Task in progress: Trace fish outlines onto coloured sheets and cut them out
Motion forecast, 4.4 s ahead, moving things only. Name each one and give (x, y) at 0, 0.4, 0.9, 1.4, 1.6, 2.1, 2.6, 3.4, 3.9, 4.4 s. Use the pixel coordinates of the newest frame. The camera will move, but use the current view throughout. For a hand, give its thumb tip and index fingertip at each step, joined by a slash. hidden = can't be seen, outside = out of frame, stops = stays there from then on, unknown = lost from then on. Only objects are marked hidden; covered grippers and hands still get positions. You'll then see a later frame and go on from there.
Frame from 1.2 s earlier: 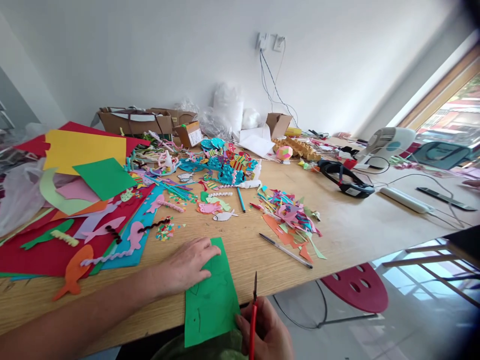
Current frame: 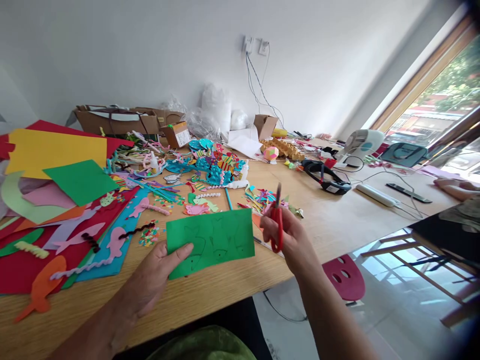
red-handled scissors: (277, 220) (239, 309) (232, 289) (227, 284) (228, 284) (229, 281) stops
green sheet with fish outlines: (211, 241) (196, 224) (206, 225) (204, 223) (203, 224) (210, 228) (211, 233) (213, 238) (207, 241) (204, 252)
left hand: (197, 244)/(202, 232) (193, 227)/(193, 211) (201, 228)/(201, 210) (207, 229)/(205, 209) (208, 233)/(210, 214) (212, 237)/(215, 219) (212, 240)/(214, 218) (213, 247)/(215, 222) (212, 250)/(216, 232) (213, 261)/(220, 245)
right hand: (266, 219)/(267, 224) (228, 298)/(235, 330) (217, 271)/(216, 293) (216, 269)/(220, 292) (216, 267)/(217, 291) (218, 262)/(216, 287) (218, 262)/(213, 286) (220, 261)/(212, 285) (218, 262)/(215, 287) (218, 263)/(219, 292)

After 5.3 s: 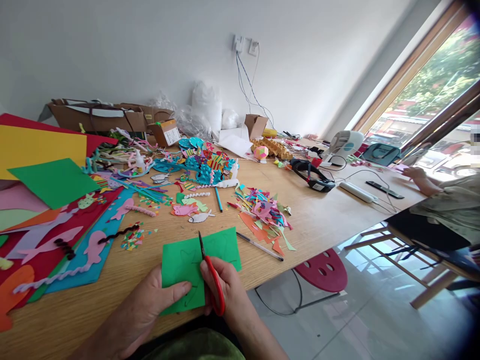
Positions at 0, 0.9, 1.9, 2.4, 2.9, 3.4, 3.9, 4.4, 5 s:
red-handled scissors: (212, 276) (253, 256) (237, 270) (252, 264) (235, 270) (247, 253) (232, 248) (230, 270) (203, 293)
green sheet with fish outlines: (199, 268) (220, 262) (220, 253) (235, 233) (202, 264) (199, 253) (194, 242) (167, 225) (178, 222)
left hand: (197, 280)/(202, 258) (191, 283)/(196, 258) (210, 275)/(212, 253) (210, 270)/(221, 250) (204, 256)/(208, 252) (196, 262)/(207, 243) (193, 265)/(200, 251) (176, 238)/(181, 224) (190, 238)/(191, 228)
right hand: (200, 260)/(200, 284) (245, 257)/(248, 260) (238, 275)/(238, 273) (248, 261)/(252, 260) (234, 273)/(231, 268) (230, 255)/(231, 255) (210, 249)/(220, 244) (211, 263)/(215, 272) (192, 280)/(197, 301)

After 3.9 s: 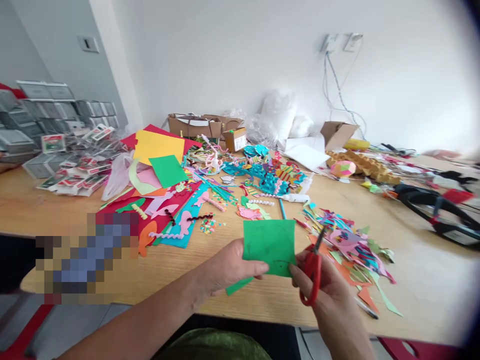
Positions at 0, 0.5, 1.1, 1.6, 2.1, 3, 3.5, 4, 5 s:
red-handled scissors: (312, 270) (309, 292) (276, 301) (276, 299) (275, 300) (281, 299) (279, 299) (283, 306) (291, 305)
green sheet with fish outlines: (269, 247) (249, 223) (262, 224) (260, 223) (261, 228) (268, 239) (266, 240) (265, 240) (269, 244)
left hand: (273, 269)/(275, 258) (259, 238)/(258, 226) (275, 242)/(271, 233) (275, 243)/(270, 232) (272, 248)/(268, 242) (281, 260)/(273, 258) (276, 254)/(276, 244) (277, 256)/(277, 245) (276, 261)/(283, 250)
right hand: (286, 261)/(293, 260) (288, 275)/(289, 287) (266, 283)/(269, 305) (265, 277)/(266, 303) (265, 277)/(263, 301) (272, 275)/(264, 297) (270, 276)/(264, 301) (274, 279)/(262, 302) (280, 278)/(267, 301)

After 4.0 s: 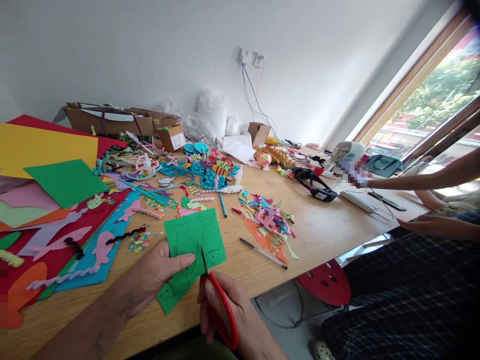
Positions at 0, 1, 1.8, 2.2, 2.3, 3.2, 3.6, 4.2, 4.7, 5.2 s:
red-handled scissors: (216, 300) (221, 297) (217, 288) (217, 288) (217, 289) (219, 280) (217, 277) (244, 267) (251, 272) (250, 291)
green sheet with fish outlines: (195, 241) (198, 244) (198, 249) (198, 252) (198, 254) (202, 265) (200, 265) (201, 266) (203, 277) (203, 277)
left hand: (204, 255)/(209, 241) (204, 260)/(214, 245) (206, 261)/(217, 248) (202, 248)/(207, 245) (203, 249)/(208, 246) (210, 259)/(217, 256) (211, 260)/(217, 262) (211, 268)/(216, 260) (213, 281)/(223, 262) (213, 282)/(223, 264)
right hand: (205, 278)/(199, 305) (208, 276)/(203, 303) (207, 271)/(205, 298) (207, 271)/(203, 296) (207, 270)/(203, 295) (207, 262)/(198, 287) (208, 260)/(202, 284) (234, 267)/(244, 269) (242, 271)/(251, 275) (245, 298)/(251, 296)

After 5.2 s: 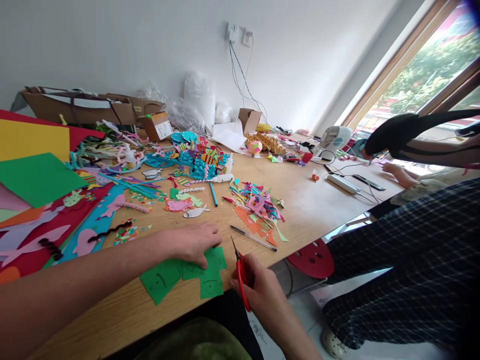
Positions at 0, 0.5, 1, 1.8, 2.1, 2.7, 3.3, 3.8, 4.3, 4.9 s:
red-handled scissors: (241, 275) (226, 292) (228, 292) (226, 261) (165, 289) (218, 251) (227, 247) (195, 251) (187, 243) (189, 261)
green sheet with fish outlines: (195, 266) (205, 265) (212, 275) (204, 253) (207, 253) (204, 249) (212, 252) (179, 256) (169, 265) (171, 284)
small green piece with a fish outline: (160, 280) (160, 280) (160, 280) (160, 280) (160, 280) (160, 280) (160, 280) (143, 300) (146, 282) (155, 293)
narrow green piece with a fish outline: (212, 274) (214, 274) (216, 280) (203, 249) (174, 258) (170, 276) (170, 276) (167, 281) (165, 280) (176, 290)
left hand: (204, 270)/(214, 252) (198, 295)/(215, 255) (199, 294)/(216, 272) (169, 246)/(178, 241) (158, 246)/(163, 244) (190, 253)/(201, 238) (201, 245)/(203, 243) (166, 264)/(170, 273) (141, 307)/(158, 280) (152, 332)/(175, 286)
right hand: (236, 282)/(241, 279) (230, 296)/(225, 287) (236, 296)/(228, 295) (227, 258)/(220, 260) (172, 286)/(172, 289) (222, 259)/(219, 247) (222, 255)/(224, 246) (201, 256)/(194, 254) (186, 247)/(189, 248) (192, 265)/(193, 267)

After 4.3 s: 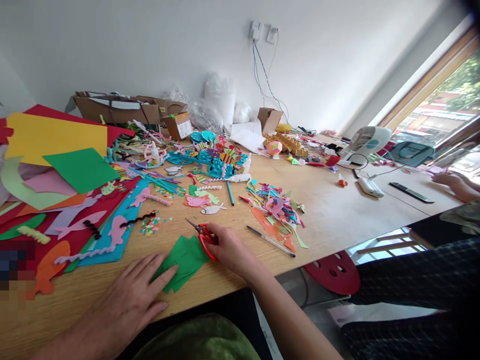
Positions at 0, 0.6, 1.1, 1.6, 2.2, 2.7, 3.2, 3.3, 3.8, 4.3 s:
red-handled scissors: (205, 238) (206, 255) (211, 278) (240, 244) (235, 246) (240, 247) stops
green sheet with fish outlines: (188, 256) (190, 273) (192, 291) (196, 269) hidden hidden (276, 180) (279, 185) (263, 192) (254, 193)
small green piece with a fish outline: (169, 268) (178, 279) (182, 298) (193, 270) hidden hidden hidden hidden hidden hidden
narrow green piece with a fish outline: (184, 270) (193, 281) (194, 299) (203, 272) hidden hidden hidden hidden hidden hidden
left hand: (162, 290)/(177, 269) (170, 315)/(193, 276) (174, 311)/(192, 285) (164, 267)/(189, 263) (242, 183)/(247, 186) (263, 185)/(263, 187) (262, 192)/(263, 193) (260, 198)/(264, 196) (235, 228)/(238, 234) (216, 243)/(226, 248)
right hand: (204, 242)/(206, 243) (208, 259)/(210, 261) (213, 283)/(218, 284) (239, 255)/(241, 254) (238, 248)/(242, 249) (266, 211)/(263, 210) (272, 186)/(267, 186) (278, 189)/(275, 190) (264, 197)/(262, 193) (259, 196)/(255, 190)

